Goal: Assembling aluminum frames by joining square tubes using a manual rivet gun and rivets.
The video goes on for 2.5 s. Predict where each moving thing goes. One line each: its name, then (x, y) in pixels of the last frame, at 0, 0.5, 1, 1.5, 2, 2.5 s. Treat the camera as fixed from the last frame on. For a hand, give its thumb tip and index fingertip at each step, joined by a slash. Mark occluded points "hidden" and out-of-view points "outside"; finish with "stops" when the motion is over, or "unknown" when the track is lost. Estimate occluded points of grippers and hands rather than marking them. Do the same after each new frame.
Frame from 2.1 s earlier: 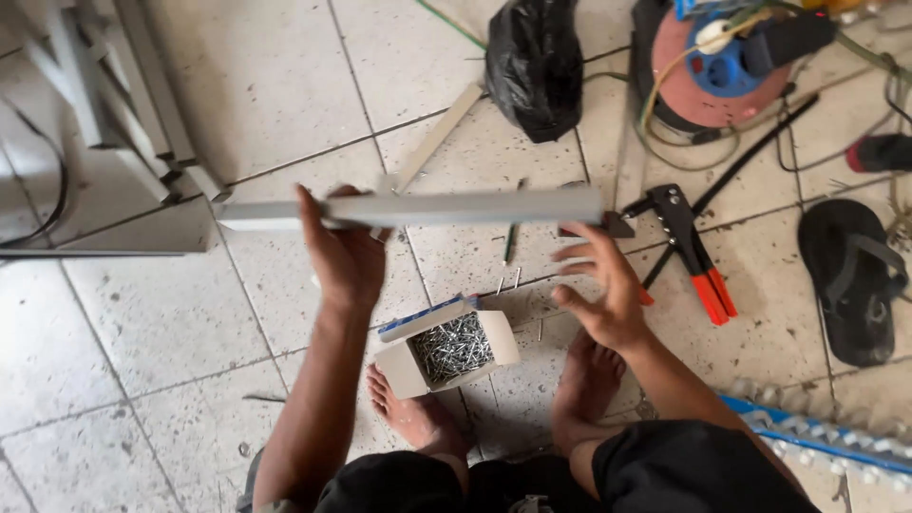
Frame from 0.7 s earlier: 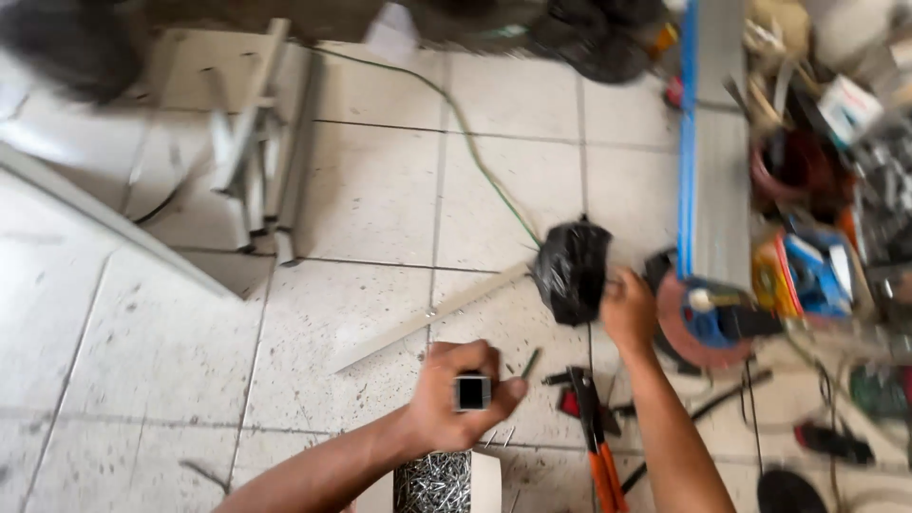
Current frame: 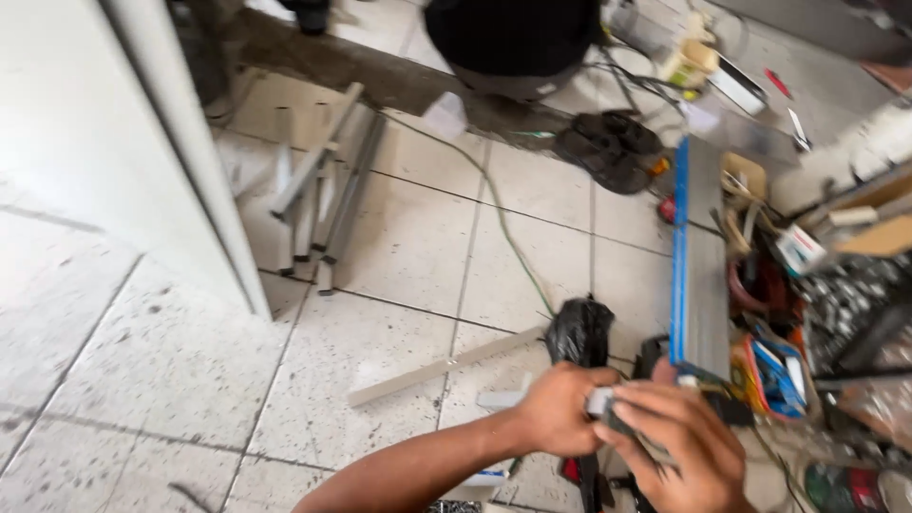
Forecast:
square aluminum tube: (593, 405) (582, 413) (583, 402) (575, 418) (610, 422) (615, 401)
left hand: (610, 419)/(604, 417) (615, 433)/(593, 424) (611, 421)/(595, 420) (607, 431)/(593, 434) (629, 442)/(630, 418) (629, 415)/(630, 402)
right hand: (600, 428)/(617, 404) (611, 430)/(623, 421) (602, 410)/(623, 400) (613, 428)/(626, 410) (664, 454)/(676, 420) outside

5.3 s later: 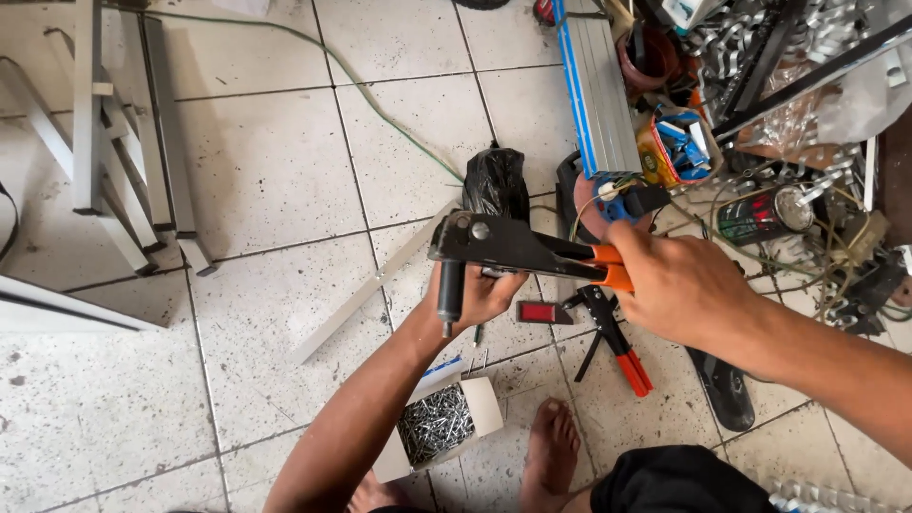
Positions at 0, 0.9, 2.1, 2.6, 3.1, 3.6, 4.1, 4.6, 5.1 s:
square aluminum tube: (492, 272) (404, 236) (267, 212) (241, 173) stops
square aluminum tube: (375, 282) (375, 282) (375, 282) (380, 271) (418, 196) (404, 257) (424, 291) (477, 251) (496, 276)
orange-handled rivet gun: (534, 252) (563, 333) (554, 332) (549, 337) (561, 350) stops
black plastic end cap: hidden hidden hidden hidden hidden hidden (528, 213) (558, 175) (527, 270)
left hand: (530, 261)/(537, 247) (429, 219)/(432, 231) (202, 242)/(232, 232) (406, 270)/(382, 250) (407, 256)/(396, 234) (437, 255)/(430, 247) (460, 265)/(459, 266) (510, 243)/(506, 245) (541, 285)/(502, 287)
right hand: (630, 273)/(624, 248) (558, 363)/(577, 366) (545, 363)/(571, 361) (535, 342)/(569, 351) (511, 188)/(506, 173) (513, 213)/(518, 185) (522, 211)/(519, 202) (554, 188)/(562, 164) (511, 295)/(528, 271)

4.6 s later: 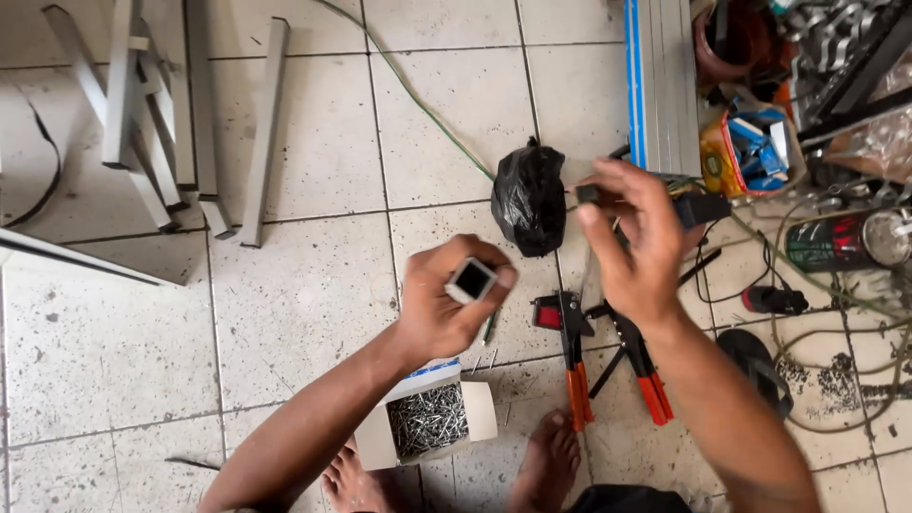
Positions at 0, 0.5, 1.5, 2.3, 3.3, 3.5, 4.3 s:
square aluminum tube: (470, 282) (481, 343) (424, 309) (461, 322) (475, 295) (509, 321) (546, 292)
orange-handled rivet gun: (574, 359) (574, 359) (574, 359) (574, 359) (574, 359) (577, 349) (666, 295)
black plastic end cap: (587, 194) (518, 322) (470, 297) (481, 303) (500, 283) (496, 308) (523, 266)
left hand: (513, 274)/(508, 275) (541, 331)/(499, 321) (518, 313)/(547, 266) (519, 316)/(532, 308) (515, 325)/(524, 269) (504, 330)/(503, 315) (523, 286)/(543, 271)
right hand: (580, 209)/(594, 182) (496, 348)/(519, 324) (472, 306)/(501, 304) (482, 314)/(504, 309) (531, 316)/(546, 274) (568, 353)/(589, 323) (643, 341)/(652, 335)

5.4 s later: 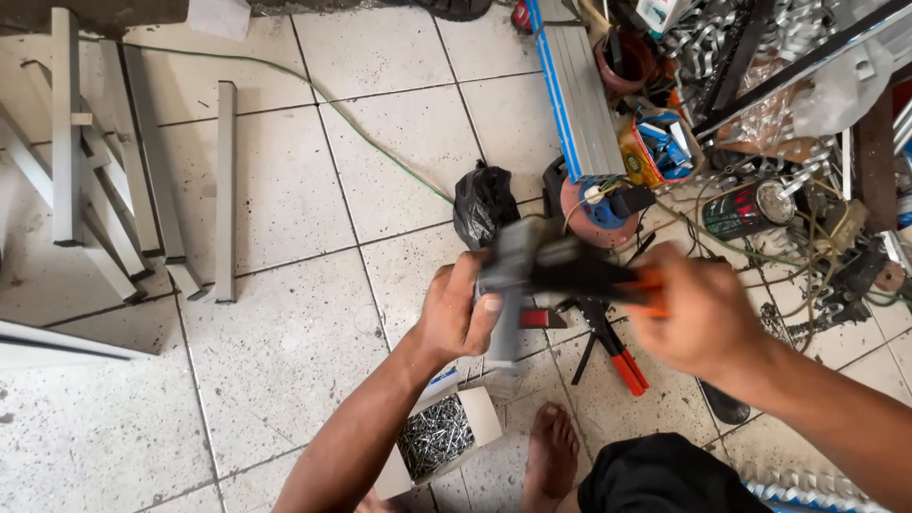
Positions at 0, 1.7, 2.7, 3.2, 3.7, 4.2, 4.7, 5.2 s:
square aluminum tube: (482, 285) (475, 295) (402, 299) (366, 265) (487, 322) (433, 343) (345, 295) (408, 307)
orange-handled rivet gun: (577, 275) (549, 254) (564, 296) (519, 351) stops
black plastic end cap: hidden hidden (378, 284) (180, 245) (364, 286) hidden hidden hidden
left hand: (497, 299)/(503, 262) (507, 300)/(501, 302) (432, 281)/(430, 298) (267, 246)/(320, 244) (369, 284)/(419, 320) (484, 354)/(473, 328) (374, 265)/(373, 283) (446, 278)/(432, 301)
right hand: (619, 288)/(636, 284) (634, 279)/(626, 254) (572, 340)/(584, 327) (534, 350)/(556, 306) (543, 347)/(542, 315) (453, 355)/(443, 326) (498, 236)/(505, 226) (502, 245)/(509, 233)

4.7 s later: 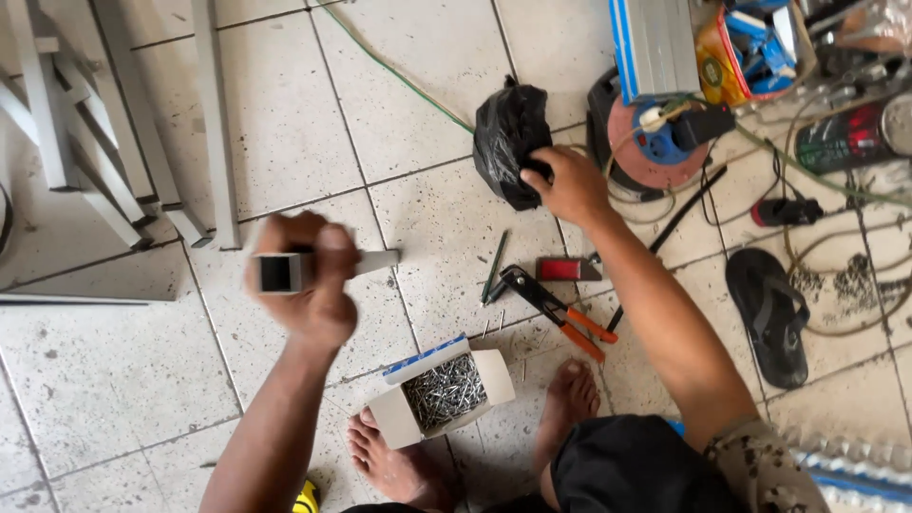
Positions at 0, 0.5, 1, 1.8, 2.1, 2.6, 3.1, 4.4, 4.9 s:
square aluminum tube: (306, 269) (380, 289) (405, 293) (453, 241) (463, 228) (425, 214) (395, 256) (416, 223) (401, 230)
orange-handled rivet gun: (553, 309) (553, 309) (553, 309) (553, 309) (553, 309) (553, 309) (553, 309) (504, 160) (440, 197)
black plastic end cap: hidden hidden hidden (436, 256) (455, 233) (403, 206) (413, 246) hidden (415, 222)
left hand: (341, 230)/(342, 252) (428, 253)/(413, 279) (441, 260)/(423, 284) (478, 247)/(467, 219) (477, 226)/(465, 217) (448, 211)/(437, 213) (430, 228)/(414, 237) (425, 226)/(421, 222) (424, 215)/(427, 208)
right hand: (526, 169)/(535, 155) (530, 179)/(540, 164) (529, 179)/(528, 161) (446, 277)/(421, 234) (467, 258)/(472, 234) (402, 238)/(424, 231) (482, 314)/(485, 243) (622, 166)/(642, 161) (572, 188)/(575, 168)

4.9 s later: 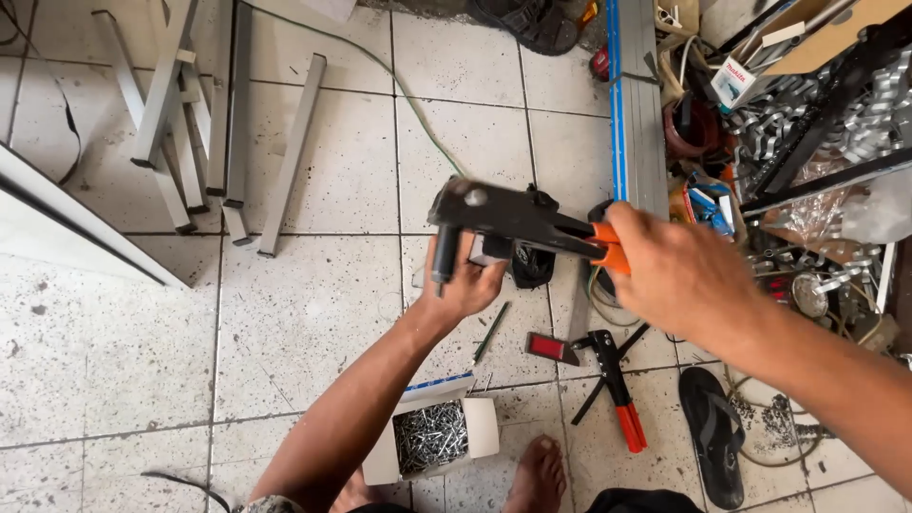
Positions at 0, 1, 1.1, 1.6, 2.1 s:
square aluminum tube: (484, 251) (475, 261) (485, 266) (440, 256) (312, 194)
orange-handled rivet gun: (530, 228) (527, 245) (535, 243) (571, 313) (535, 378)
black plastic end cap: (497, 247) hidden hidden (447, 239) hidden
left hand: (508, 242)/(507, 239) (500, 253)/(498, 260) (507, 252)/(492, 263) (468, 252)/(444, 247) (371, 209)/(363, 210)
right hand: (617, 246)/(620, 233) (625, 253)/(622, 240) (621, 263)/(623, 237) (567, 353)/(582, 356) (532, 412)/(549, 412)

